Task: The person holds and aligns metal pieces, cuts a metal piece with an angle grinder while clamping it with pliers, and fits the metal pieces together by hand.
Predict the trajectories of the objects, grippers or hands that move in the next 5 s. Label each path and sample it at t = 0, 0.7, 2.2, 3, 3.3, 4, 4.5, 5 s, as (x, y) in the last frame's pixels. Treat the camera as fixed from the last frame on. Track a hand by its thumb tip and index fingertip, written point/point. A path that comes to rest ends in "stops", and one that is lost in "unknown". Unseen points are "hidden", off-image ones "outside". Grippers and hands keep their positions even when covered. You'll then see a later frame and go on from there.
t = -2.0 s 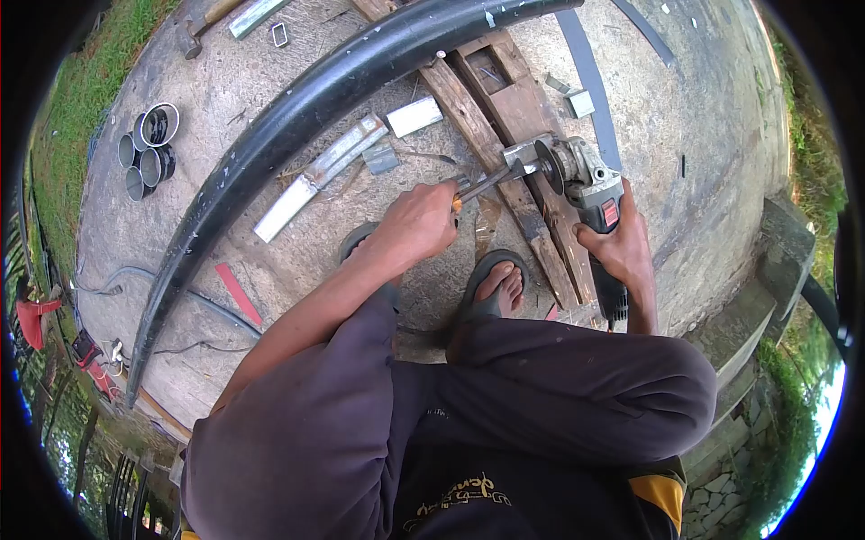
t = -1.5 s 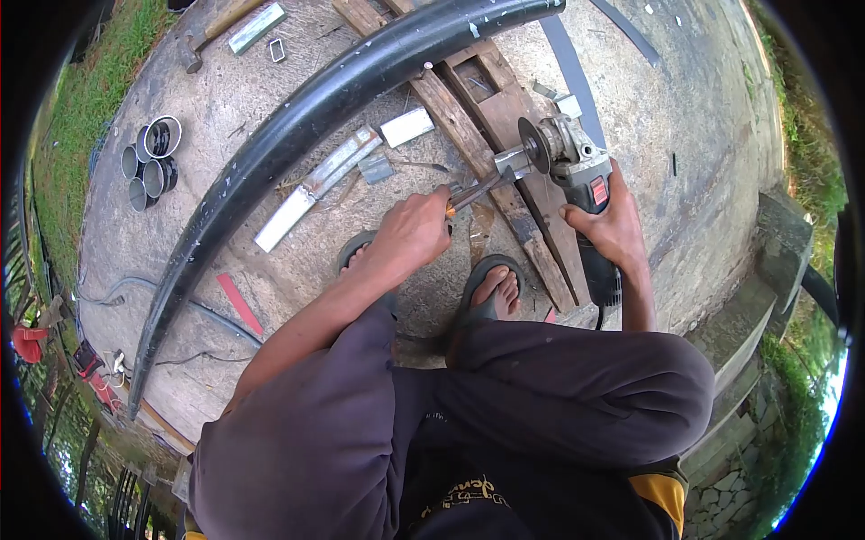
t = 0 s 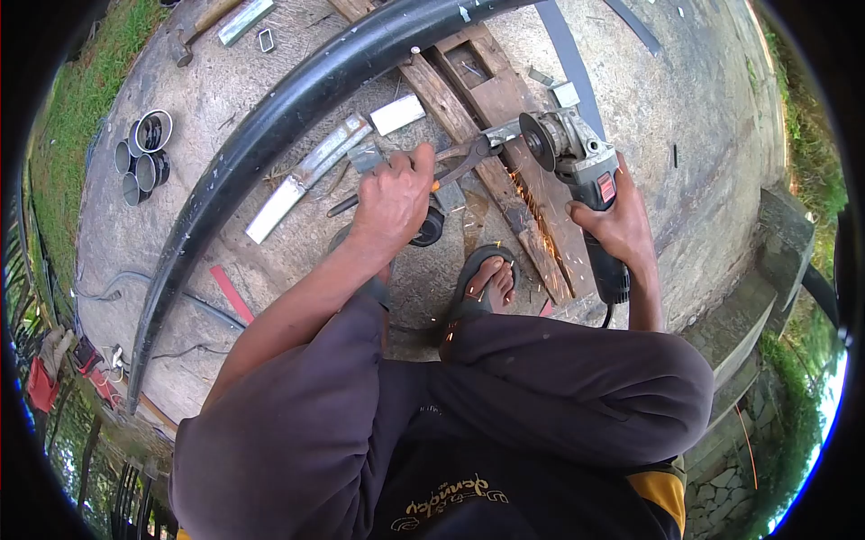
angle grinder: (593, 190) (590, 196) (613, 213) (590, 184) (588, 182) (587, 186) (586, 188) (590, 197)
orange-handled pliers: (434, 185) (437, 186) (428, 184) (412, 163) (412, 163) (416, 167) stops
left hand: (402, 182)/(411, 169) (408, 183)/(414, 174) (447, 208)/(433, 206) (428, 198)/(400, 198) (421, 197)/(398, 200) (430, 196)/(404, 203) (436, 197)/(410, 206) (439, 196)/(417, 207)
right hand: (576, 205)/(599, 147) (571, 210)/(600, 155) (593, 227)/(620, 170) (574, 203)/(590, 146) (573, 201)/(588, 144) (570, 198)/(586, 147) (569, 198)/(586, 147) (574, 209)/(592, 150)

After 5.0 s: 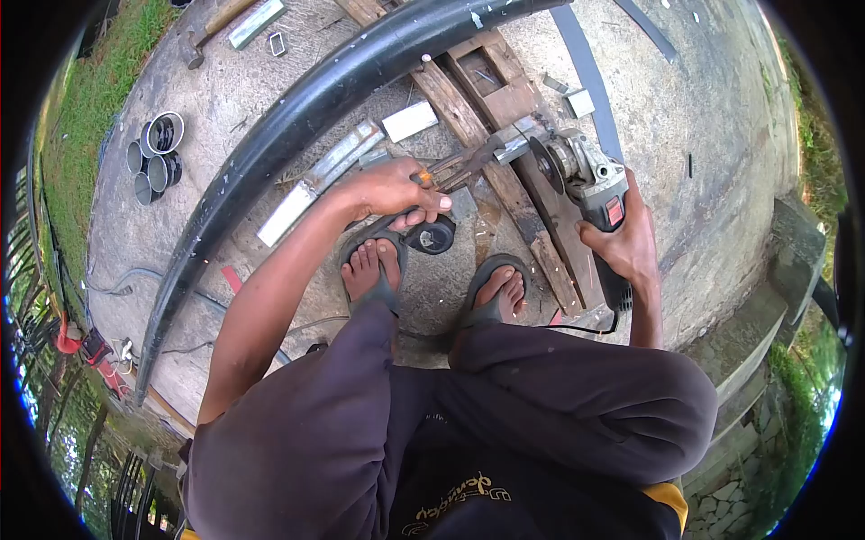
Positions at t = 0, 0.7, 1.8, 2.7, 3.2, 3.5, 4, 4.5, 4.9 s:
angle grinder: (603, 211) (607, 233) (593, 228) (592, 226) (591, 222) stops
orange-handled pliers: (430, 181) (440, 184) (429, 197) stops
left hand: (451, 206)/(428, 216) (415, 194)/(418, 178) (422, 206)/(415, 200) stops
right hand: (587, 223)/(607, 162) (586, 247)/(613, 196) (581, 246)/(605, 190) (577, 241)/(606, 184) (577, 240)/(602, 184) (575, 237)/(604, 180) (574, 234)/(604, 178) stops

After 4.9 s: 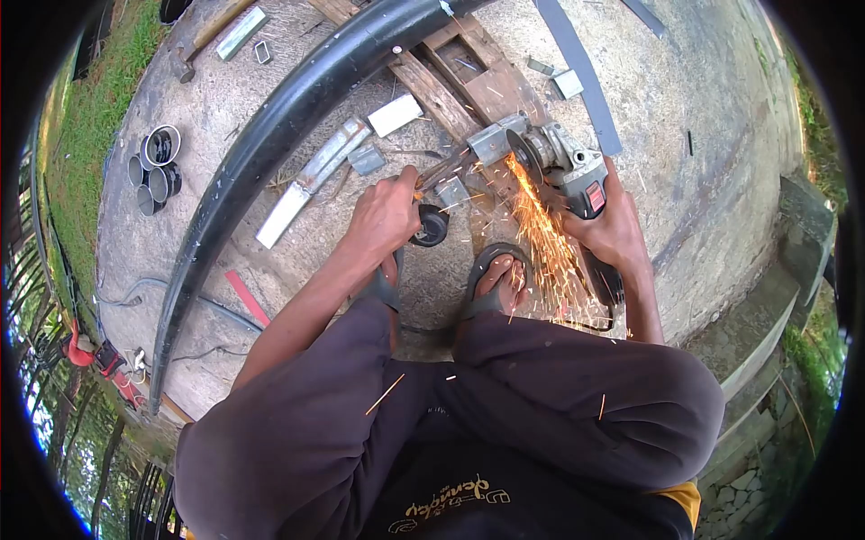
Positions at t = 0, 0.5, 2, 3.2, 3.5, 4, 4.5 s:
angle grinder: (585, 197) (584, 194) (583, 189) (576, 184) (584, 222) (613, 245) (619, 240)
orange-handled pliers: (419, 189) (419, 189) (420, 188) (420, 189) (420, 188) (360, 202) (309, 247)
short galvanized square tube piece: (491, 143) (490, 144) (488, 145) (489, 147) (488, 148) (433, 163) (348, 196)
left hand: (408, 199)/(405, 189) (409, 201)/(407, 187) (410, 199)/(408, 186) (409, 199)/(406, 187) (410, 198)/(407, 186) (356, 210)/(349, 191) (309, 259)/(302, 245)
right hand: (568, 215)/(596, 152) (569, 211)/(594, 154) (568, 207)/(591, 146) (561, 201)/(587, 143) (572, 238)/(593, 180) (591, 249)/(621, 213) (663, 237)/(625, 216)

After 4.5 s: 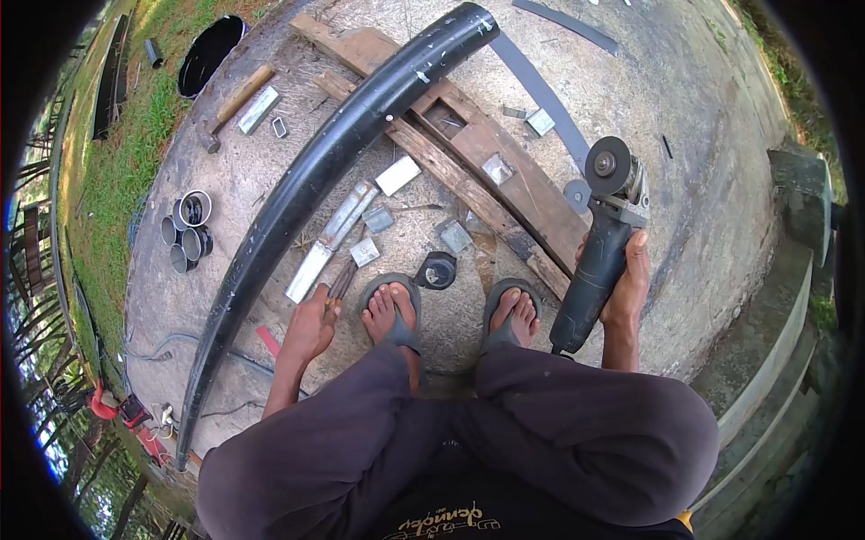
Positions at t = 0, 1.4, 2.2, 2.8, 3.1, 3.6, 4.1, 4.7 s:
angle grinder: (605, 247) (617, 257) (609, 232) (655, 230) stops
orange-handled pliers: (334, 297) (370, 274) (356, 284) stops
short galvanized square tube piece: (365, 251) (331, 280) stops
short galvanized square tube piece: (378, 219) (378, 219) (378, 219) (378, 219) (372, 225) (361, 237) (365, 238) (372, 238)
left hand: (335, 309)/(328, 297) (417, 305)/(400, 282) (486, 284)/(490, 252) (435, 247)/(428, 219) (411, 233)/(409, 202) (364, 250)/(354, 214) (370, 243)/(369, 223) (462, 236)/(455, 230)
right hand: (643, 231)/(607, 224) (614, 249)/(625, 227) (592, 234)/(603, 225) (643, 238)/(655, 233) (639, 239)/(662, 236) stops

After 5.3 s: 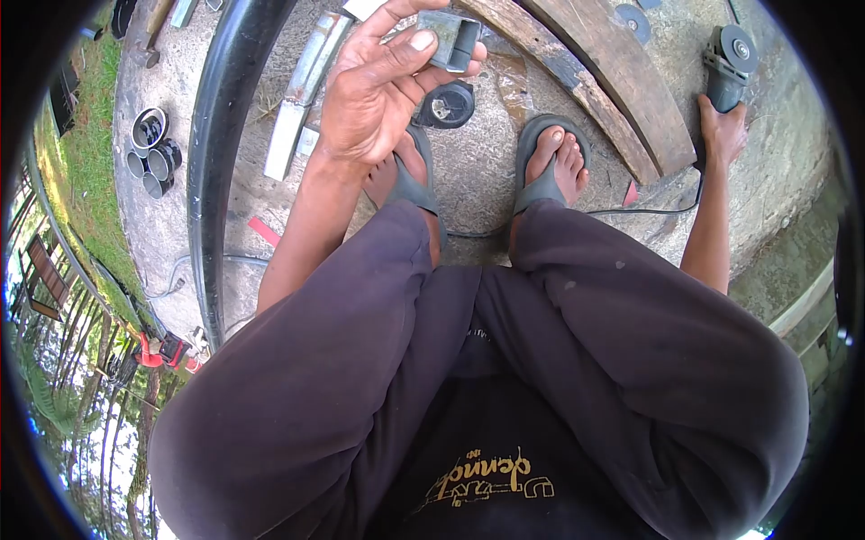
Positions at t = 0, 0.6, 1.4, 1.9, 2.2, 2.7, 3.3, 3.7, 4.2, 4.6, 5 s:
short galvanized square tube piece: (350, 78) (350, 78) (349, 79) (310, 149) (319, 144) (314, 150) outside outside stops
short galvanized square tube piece: (447, 40) (526, 79) (522, 82) (522, 82) (522, 82) (522, 82) (522, 82) (522, 82) (520, 86) (517, 89) outside
left hand: (426, 37)/(437, 4) (526, 93)/(531, 59) (355, 82)/(342, 58) (312, 150)/(293, 137) (328, 154)/(300, 130) (322, 154)/(296, 124) unknown

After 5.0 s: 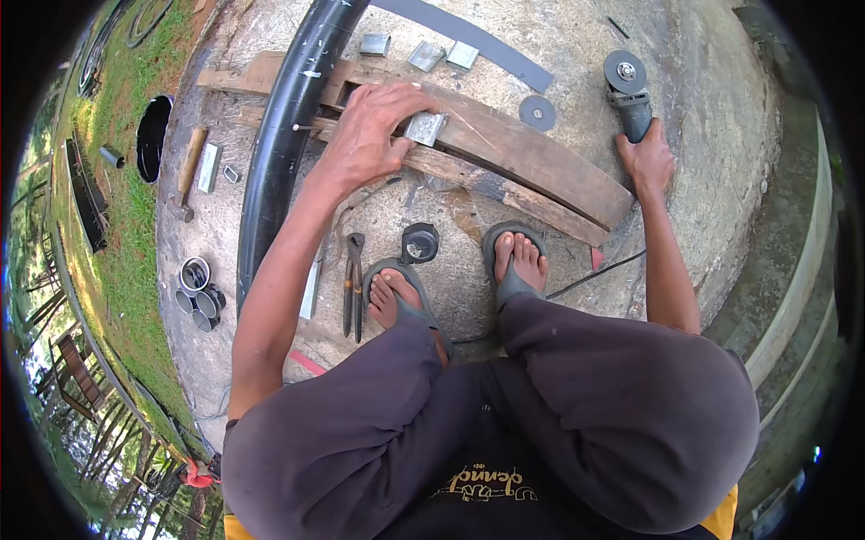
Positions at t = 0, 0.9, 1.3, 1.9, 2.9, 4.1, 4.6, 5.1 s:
short galvanized square tube piece: (423, 128) (426, 119) (410, 130) (381, 226) stops
white rectangular metal tube piece: (346, 170) (346, 170) (346, 170) (346, 170) (346, 170) (365, 196) (330, 229) (327, 248)
left hand: (399, 138)/(430, 106) (408, 131)/(432, 95) (400, 148)/(408, 107) (427, 143)/(429, 103) (320, 204)/(311, 188) (328, 206)/(355, 166) (314, 227)/(311, 202) (311, 241)/(309, 224)
right hand: (624, 135)/(650, 128) (625, 136)/(649, 129) (626, 135)/(649, 128) (626, 138)/(651, 129) (624, 135)/(651, 126) (623, 135)/(651, 122) (606, 113)/(631, 90) (391, 224)/(372, 212)

